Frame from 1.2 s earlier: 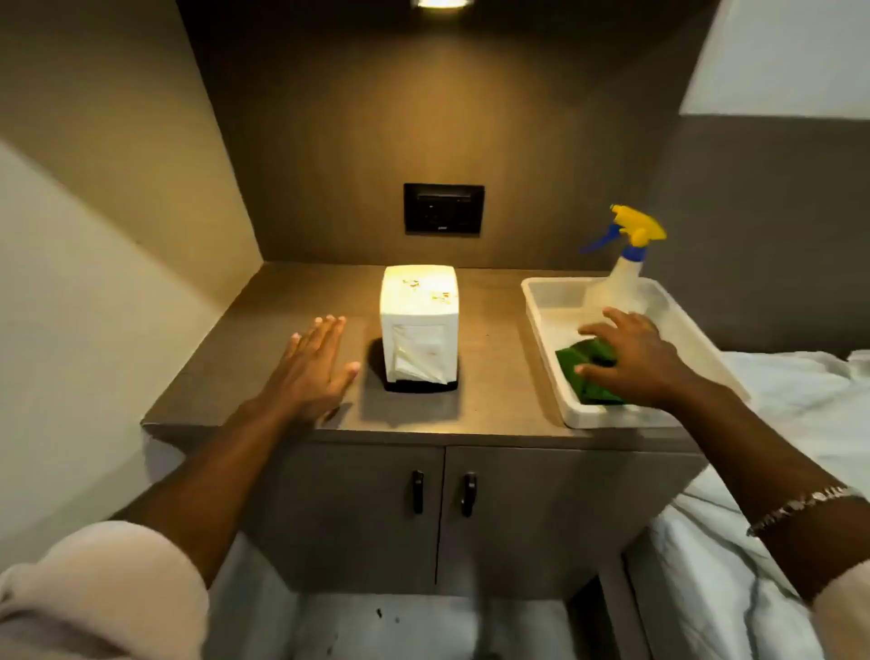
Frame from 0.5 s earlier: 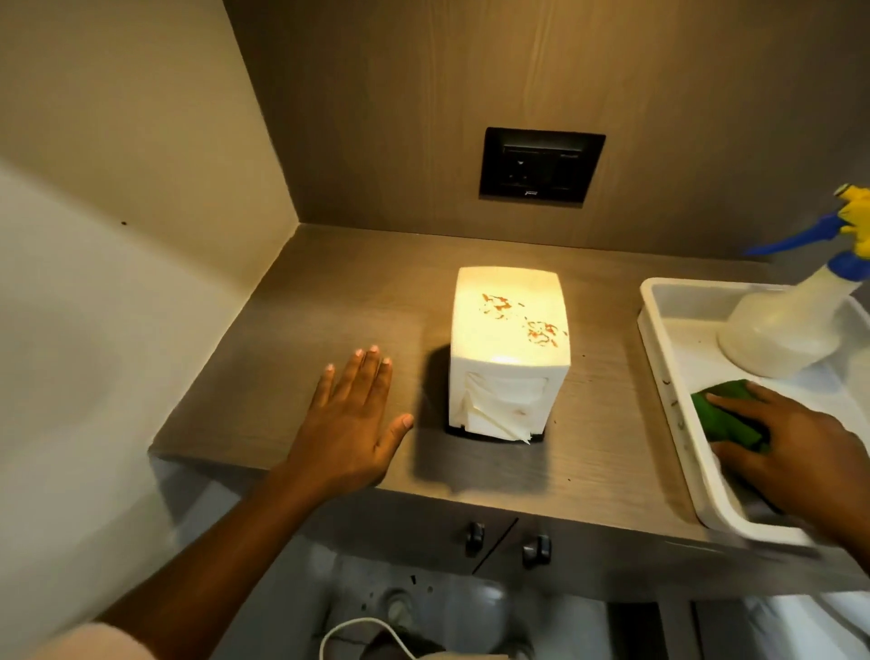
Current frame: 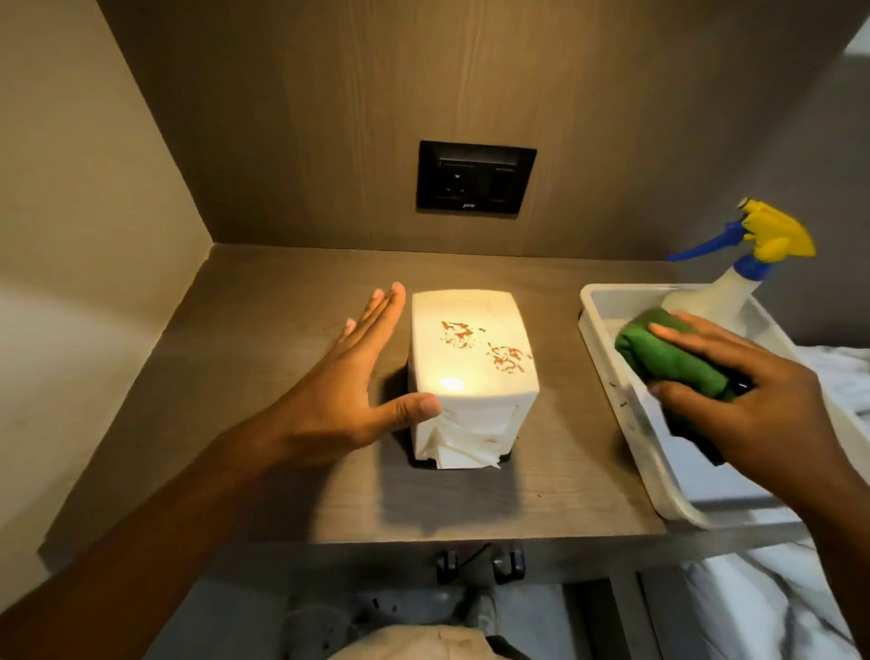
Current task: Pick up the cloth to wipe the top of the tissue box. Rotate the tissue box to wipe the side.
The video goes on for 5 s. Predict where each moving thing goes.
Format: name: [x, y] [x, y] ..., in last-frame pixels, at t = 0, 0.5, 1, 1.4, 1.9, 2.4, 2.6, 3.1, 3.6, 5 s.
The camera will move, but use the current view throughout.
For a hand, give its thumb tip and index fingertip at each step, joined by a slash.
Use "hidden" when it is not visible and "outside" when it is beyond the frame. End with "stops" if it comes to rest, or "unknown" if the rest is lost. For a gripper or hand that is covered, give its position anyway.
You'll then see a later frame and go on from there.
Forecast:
green cloth: [676, 367] [528, 367] [487, 349] [459, 335] [449, 308] [593, 431] [602, 477] [537, 450] [528, 399] [549, 409]
white tissue box: [470, 377] [460, 377] [457, 376] [459, 384] [466, 386] [476, 384] [470, 385] [466, 391] [455, 385] [447, 382]
left hand: [440, 406]/[405, 278] [452, 412]/[434, 284] [451, 411]/[431, 291] [453, 414]/[431, 278] [453, 415]/[427, 278] [505, 420]/[496, 273] [500, 419]/[529, 286] [500, 344]/[525, 285] [496, 341]/[503, 286] [413, 274]/[404, 325]
right hand: [654, 391]/[660, 321] [512, 413]/[490, 354] [470, 391]/[452, 352] [441, 371]/[423, 331] [426, 331]/[419, 296] [602, 382]/[599, 357] [643, 444]/[634, 419] [571, 430]/[567, 400] [531, 402]/[534, 373] [575, 380]/[591, 360]

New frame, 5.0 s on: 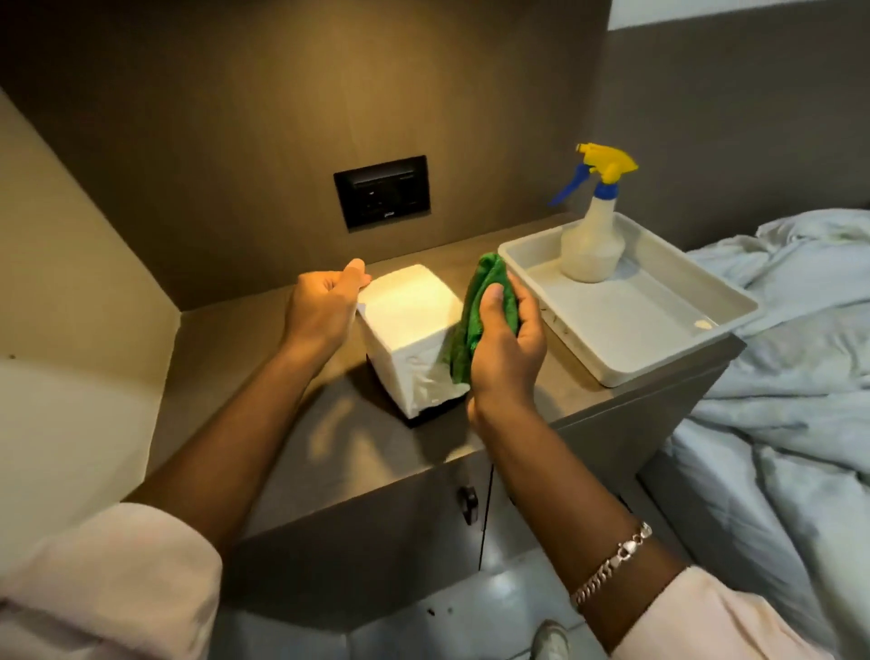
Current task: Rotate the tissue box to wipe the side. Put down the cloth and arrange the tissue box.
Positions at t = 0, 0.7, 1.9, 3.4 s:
green cloth: [483, 313] [445, 242] [410, 381] [600, 332]
white tissue box: [413, 337] [412, 334] [422, 335] [420, 314]
left hand: [360, 259]/[366, 305] [367, 265]/[365, 295] [415, 298]/[433, 261] [480, 297]/[415, 268]
right hand: [491, 286]/[497, 269] [444, 219]/[439, 214] [395, 376]/[435, 355] [580, 328]/[571, 287]

